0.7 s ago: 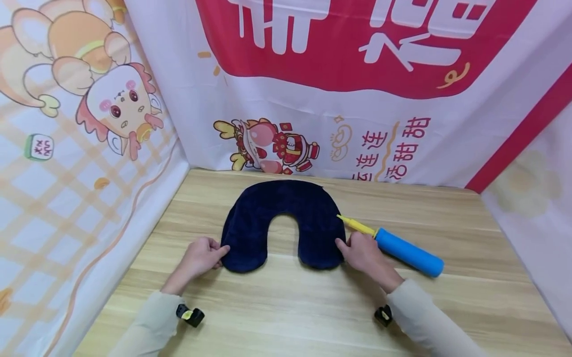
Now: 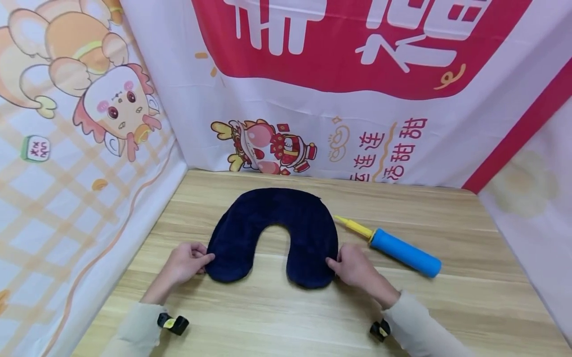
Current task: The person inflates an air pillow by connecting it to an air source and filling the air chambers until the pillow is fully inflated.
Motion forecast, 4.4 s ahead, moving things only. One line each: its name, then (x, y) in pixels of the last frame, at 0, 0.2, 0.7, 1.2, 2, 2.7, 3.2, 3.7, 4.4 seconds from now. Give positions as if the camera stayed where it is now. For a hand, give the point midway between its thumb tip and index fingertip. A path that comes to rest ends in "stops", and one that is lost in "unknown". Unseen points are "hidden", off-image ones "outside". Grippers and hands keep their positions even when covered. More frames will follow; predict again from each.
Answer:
navy U-shaped inflatable neck pillow: (275, 208) (278, 208) (279, 208) (292, 218) (302, 227) (304, 249) (304, 249) (299, 260) (294, 251)
left hand: (208, 256) (207, 244) (206, 259) (207, 234) (241, 272) (217, 270) (213, 272) (219, 234) (215, 238)
right hand: (328, 267) (324, 281) (328, 250) (313, 276) (331, 241) (327, 264) (322, 228) (338, 246) (329, 239)

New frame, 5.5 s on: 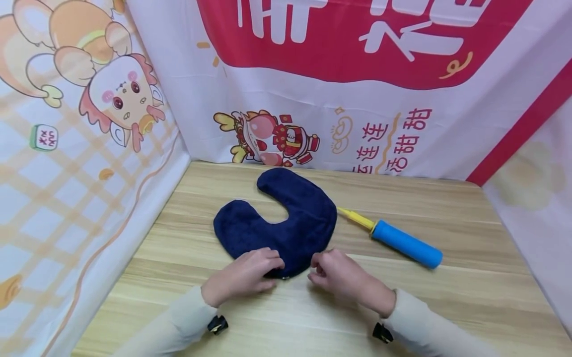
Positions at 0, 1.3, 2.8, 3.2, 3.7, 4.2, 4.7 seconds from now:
navy U-shaped inflatable neck pillow: (291, 236) (296, 224) (296, 224) (289, 226) (283, 229) (279, 230) (273, 232)
left hand: (275, 277) (282, 256) (284, 253) (273, 252) (279, 260) (278, 254) (267, 255)
right hand: (307, 271) (284, 259) (297, 252) (309, 246) (299, 259) (303, 253) (310, 245)

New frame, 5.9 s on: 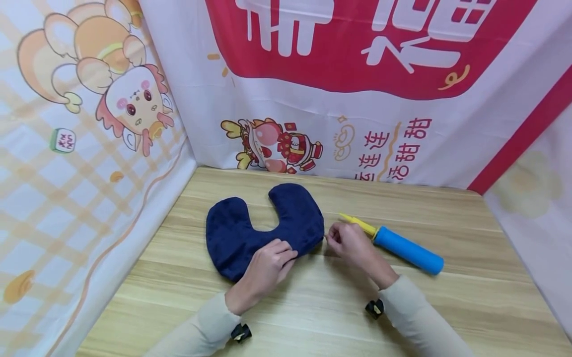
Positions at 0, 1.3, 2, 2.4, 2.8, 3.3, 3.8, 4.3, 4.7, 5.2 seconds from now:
navy U-shaped inflatable neck pillow: (271, 239) (272, 255) (275, 253) (276, 253) (276, 254) (276, 250) (277, 248) stops
left hand: (293, 257) (262, 283) (256, 273) (251, 262) (247, 261) (256, 259) (278, 262) stops
right hand: (324, 238) (315, 255) (321, 250) (320, 244) (318, 241) (316, 238) (308, 244) (282, 268) (280, 267) (278, 261)

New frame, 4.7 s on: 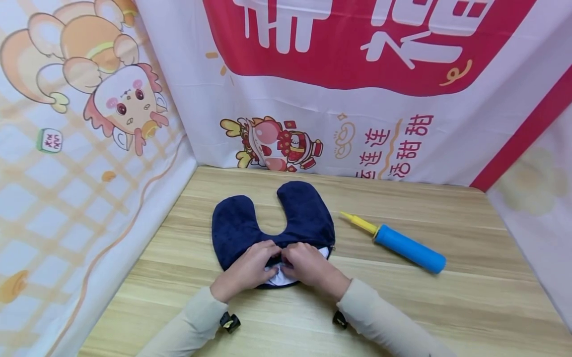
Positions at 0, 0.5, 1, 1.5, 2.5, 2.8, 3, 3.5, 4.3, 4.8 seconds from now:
navy U-shaped inflatable neck pillow: (276, 244) (276, 244) (276, 241) (278, 241) (285, 236) (284, 235) (284, 235) (284, 235) (285, 233) (287, 227)
blue hand pump with yellow nozzle: (398, 244) (398, 244) (398, 244) (398, 244) (398, 244) (398, 244) (398, 243) (399, 243) (393, 238) (375, 245)
left hand: (277, 261) (277, 258) (279, 249) (284, 247) (287, 237) (287, 236) (288, 236) (289, 235) (292, 230) (294, 227)
right hand: (280, 266) (278, 260) (277, 249) (280, 247) (390, 240) (406, 248) (404, 249) (403, 248) (394, 245) (379, 252)

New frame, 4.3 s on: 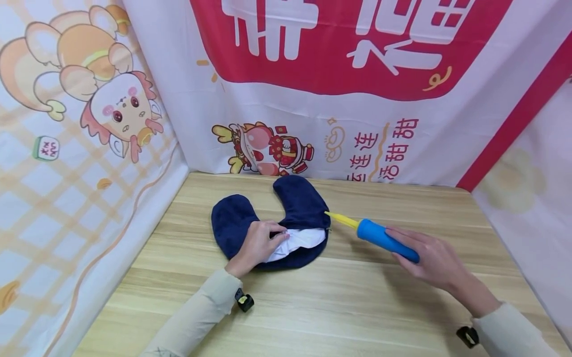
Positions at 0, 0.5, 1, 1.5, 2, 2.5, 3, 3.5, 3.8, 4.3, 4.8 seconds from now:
navy U-shaped inflatable neck pillow: (278, 235) (280, 229) (280, 229) (281, 228) (280, 228) (279, 228) (280, 229) (280, 230) (278, 232) (272, 223) (265, 219)
blue hand pump with yellow nozzle: (382, 237) (363, 243) (351, 247) (348, 249) (342, 252) (335, 253) (341, 253) (345, 257) (340, 258) (328, 254) (317, 247)
right hand: (383, 244) (368, 250) (356, 256) (351, 257) (345, 260) (339, 261) (344, 262) (346, 265) (341, 265) (332, 261) (322, 253)

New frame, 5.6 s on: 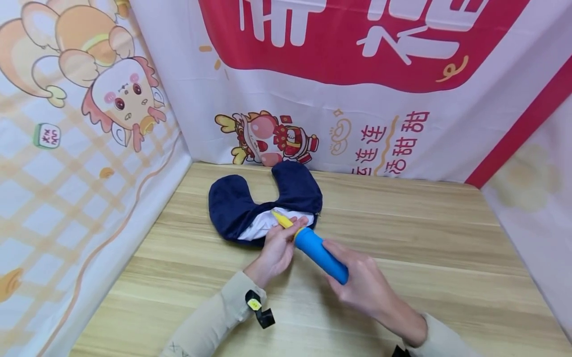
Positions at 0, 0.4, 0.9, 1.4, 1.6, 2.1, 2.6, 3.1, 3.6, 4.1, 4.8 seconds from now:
blue hand pump with yellow nozzle: (316, 250) (316, 251) (354, 273) (323, 260) (310, 252) (360, 276) (317, 256) (355, 271) (329, 258) (337, 260) (313, 253)
right hand: (319, 257) (319, 259) (358, 283) (325, 267) (314, 261) (360, 287) (320, 264) (351, 280) (331, 270) (338, 271) (314, 263)

